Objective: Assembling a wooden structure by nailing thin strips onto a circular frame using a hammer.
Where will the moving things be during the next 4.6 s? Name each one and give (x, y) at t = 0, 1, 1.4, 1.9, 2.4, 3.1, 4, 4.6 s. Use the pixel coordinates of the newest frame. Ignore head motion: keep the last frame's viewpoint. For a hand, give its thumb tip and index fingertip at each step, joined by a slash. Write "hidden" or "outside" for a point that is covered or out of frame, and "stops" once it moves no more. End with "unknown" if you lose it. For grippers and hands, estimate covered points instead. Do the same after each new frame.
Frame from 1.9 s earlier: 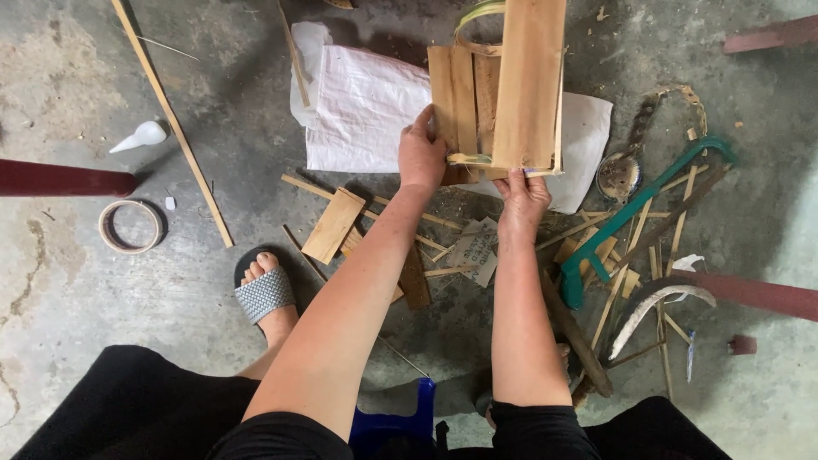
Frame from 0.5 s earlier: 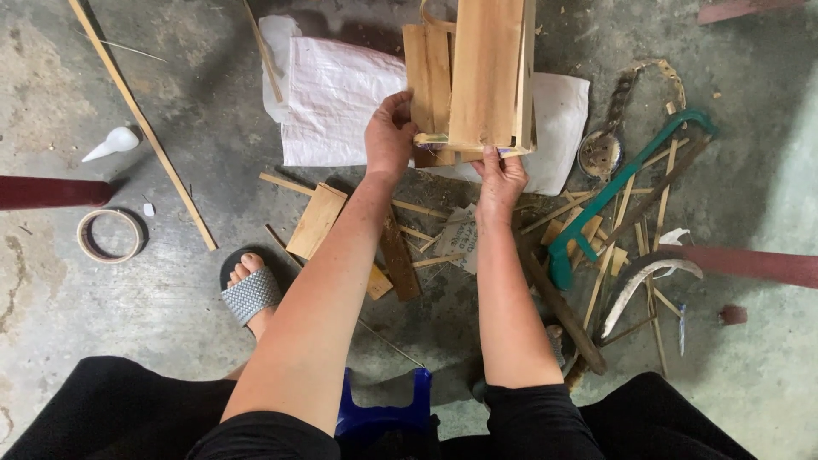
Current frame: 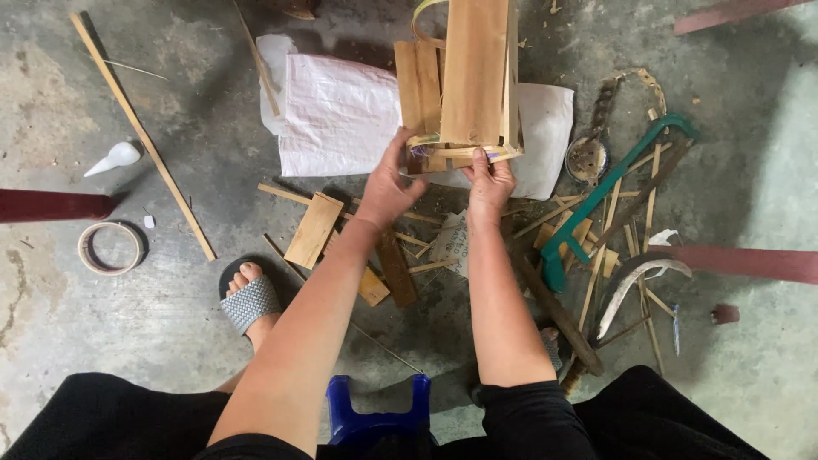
wooden slat structure with bamboo hoops: (470, 77) (466, 75) (471, 76) (466, 62) (473, 59) (463, 62) (463, 67) (457, 66)
pair of joined wooden slats: (418, 89) (416, 93) (417, 95) (418, 72) (422, 73) (415, 66) (411, 68) (406, 69)
left hand: (425, 180)/(417, 132) (426, 174)/(412, 139) (427, 175)/(413, 137) (420, 149)/(414, 131) (428, 151)/(420, 112) (431, 142)/(426, 129) (424, 143)/(422, 140) (424, 142)/(422, 141)
right hand: (478, 149)/(484, 144) (481, 157)/(483, 152) (482, 156)/(484, 151) (479, 134)/(484, 129) (483, 130)/(490, 125) (479, 129)/(484, 124) (499, 168)/(506, 149) (453, 157)/(454, 152)

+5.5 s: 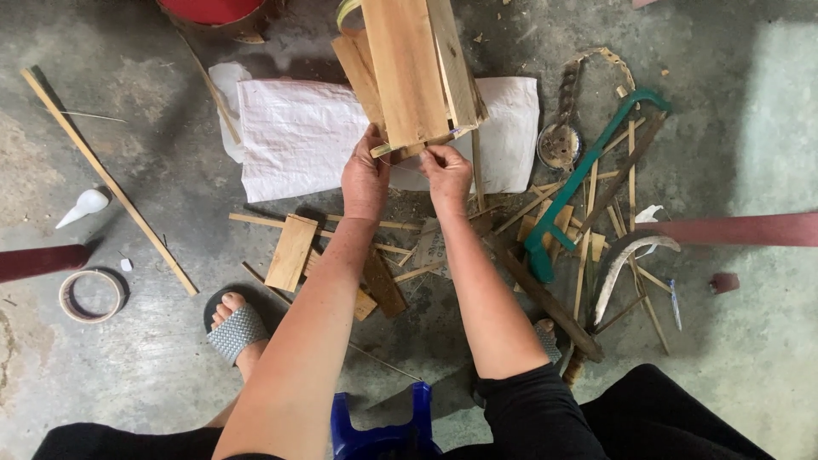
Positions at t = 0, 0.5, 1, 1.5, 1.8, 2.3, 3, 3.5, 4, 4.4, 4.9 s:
wooden slat structure with bamboo hoops: (412, 72) (414, 75) (415, 74) (410, 76) (412, 79) (414, 80) (412, 78) (416, 82) (419, 88) (415, 85) (421, 75)
right hand: (420, 152)/(421, 150) (419, 153)/(420, 150) (431, 158)/(429, 155) (443, 146)/(444, 143) (444, 141)/(444, 141) (434, 150)/(436, 147) (417, 146)/(422, 148) (415, 149)/(422, 149) (415, 149)/(420, 151) (442, 174)/(439, 162) (432, 146)/(429, 144)

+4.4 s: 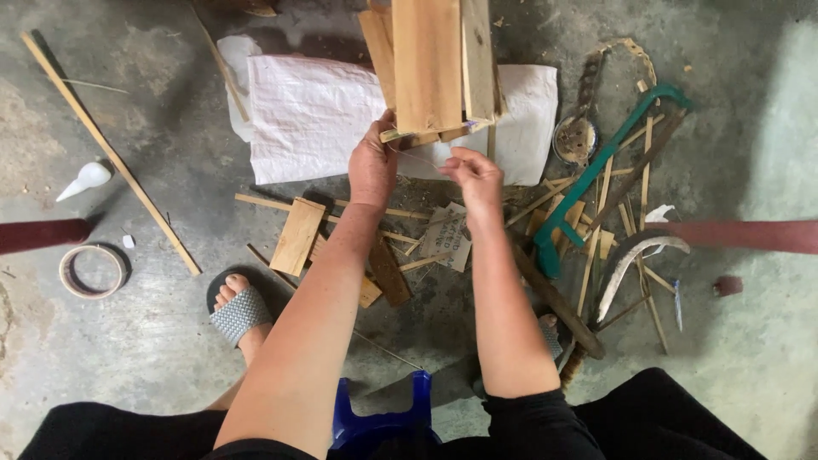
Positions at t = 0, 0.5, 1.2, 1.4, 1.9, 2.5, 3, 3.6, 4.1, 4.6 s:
wooden slat structure with bamboo hoops: (435, 69) (441, 59) (442, 62) (443, 64) (445, 65) (450, 69) (461, 70) (468, 72) (477, 73) (455, 73)
pair of joined wooden slats: (380, 57) (384, 62) (385, 62) (385, 63) (386, 63) (391, 66) (399, 69) (406, 67) (407, 67) (384, 67)
left hand: (399, 133)/(396, 133) (400, 137)/(399, 132) (401, 139)/(401, 128) (403, 139)/(400, 128) (402, 137)/(402, 132) (403, 141)/(400, 122) (408, 141)/(408, 133) (413, 139)/(409, 133) (424, 144)/(427, 120) (407, 136)/(405, 132)
right hand: (455, 164)/(453, 151) (447, 134)/(444, 131) (426, 142)/(435, 128) (430, 131)/(442, 117) (433, 152)/(437, 152) (433, 139)/(435, 146) (429, 139)/(417, 126) (429, 142)/(416, 126) (420, 140)/(417, 131) (428, 139)/(416, 123)

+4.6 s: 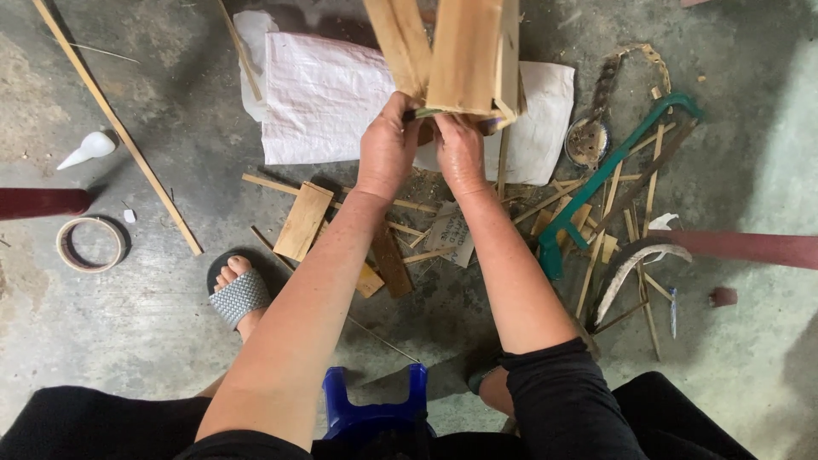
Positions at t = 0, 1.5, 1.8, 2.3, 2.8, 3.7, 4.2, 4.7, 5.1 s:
wooden slat structure with bamboo hoops: (470, 57) (453, 34) (452, 35) (455, 38) (469, 39) (515, 60) (541, 94) (534, 104) (529, 116)
pair of joined wooden slats: (400, 45) (381, 40) (380, 46) (380, 64) (391, 73) (284, 135) (250, 165) (252, 173) (252, 173)
left hand: (419, 119)/(418, 114) (427, 87)/(433, 104) (432, 99)/(439, 119) (452, 113)/(452, 119) (396, 104)/(380, 98) (270, 186)/(261, 155) (249, 202)/(232, 180) (465, 98)/(438, 73) (483, 80)/(485, 69)
right hand: (436, 125)/(426, 109) (455, 124)/(447, 113) (461, 178)/(469, 168) (506, 99)/(523, 55) (512, 93)/(525, 66) (533, 138)/(544, 116) (539, 159)/(566, 142) (537, 159)/(560, 148) (581, 172)/(574, 167)

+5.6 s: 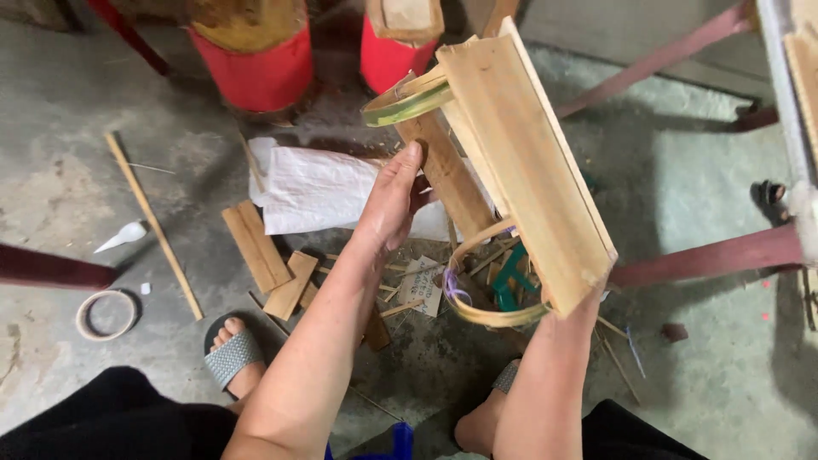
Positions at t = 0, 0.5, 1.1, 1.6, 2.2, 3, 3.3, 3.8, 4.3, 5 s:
wooden slat structure with bamboo hoops: (505, 179) (506, 212) (461, 193) (461, 196) (426, 179) (448, 200) (521, 181) (494, 185) (459, 177) (354, 158)
left hand: (416, 147)/(435, 148) (378, 182)/(435, 176) (448, 241)/(419, 185) (441, 277)/(431, 206) (418, 255)/(410, 204) (427, 264)/(423, 198) (433, 283)/(434, 206) (461, 258)/(458, 232) (452, 259)/(450, 236) (371, 231)/(364, 227)
right hand: (550, 220)/(556, 209) (532, 251)/(556, 226) (505, 285)/(516, 264) (522, 290)/(533, 263) (460, 283)/(500, 229) (442, 268)/(459, 249) (485, 247)/(506, 229) (481, 254)/(504, 233) (453, 259)/(481, 231) (426, 269)/(448, 241)

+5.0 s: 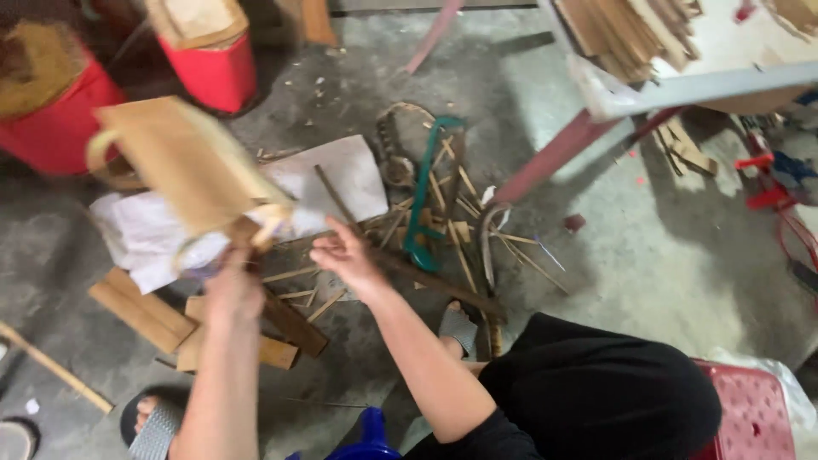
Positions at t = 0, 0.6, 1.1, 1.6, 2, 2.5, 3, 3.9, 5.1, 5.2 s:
wooden slat structure with bamboo hoops: (192, 176) (74, 211) (94, 216) (75, 228) outside outside (213, 157) (246, 162) (255, 149) (256, 150)
left hand: (247, 241)/(238, 240) (157, 261)/(142, 273) (175, 263)/(159, 269) (151, 270)/(144, 274) (74, 317)/(71, 312) (102, 306)/(98, 309) (235, 217)/(238, 210) (260, 216)/(257, 222) (263, 207)/(256, 205) (263, 210)/(256, 207)
right hand: (312, 255)/(328, 220) (324, 352)/(319, 342) (356, 304)/(353, 299) (372, 259)/(371, 259) (333, 288)/(329, 285) (320, 251)/(327, 244) (322, 249)/(326, 249) (292, 231)/(284, 214) (304, 209)/(289, 198) (303, 209)/(288, 198)

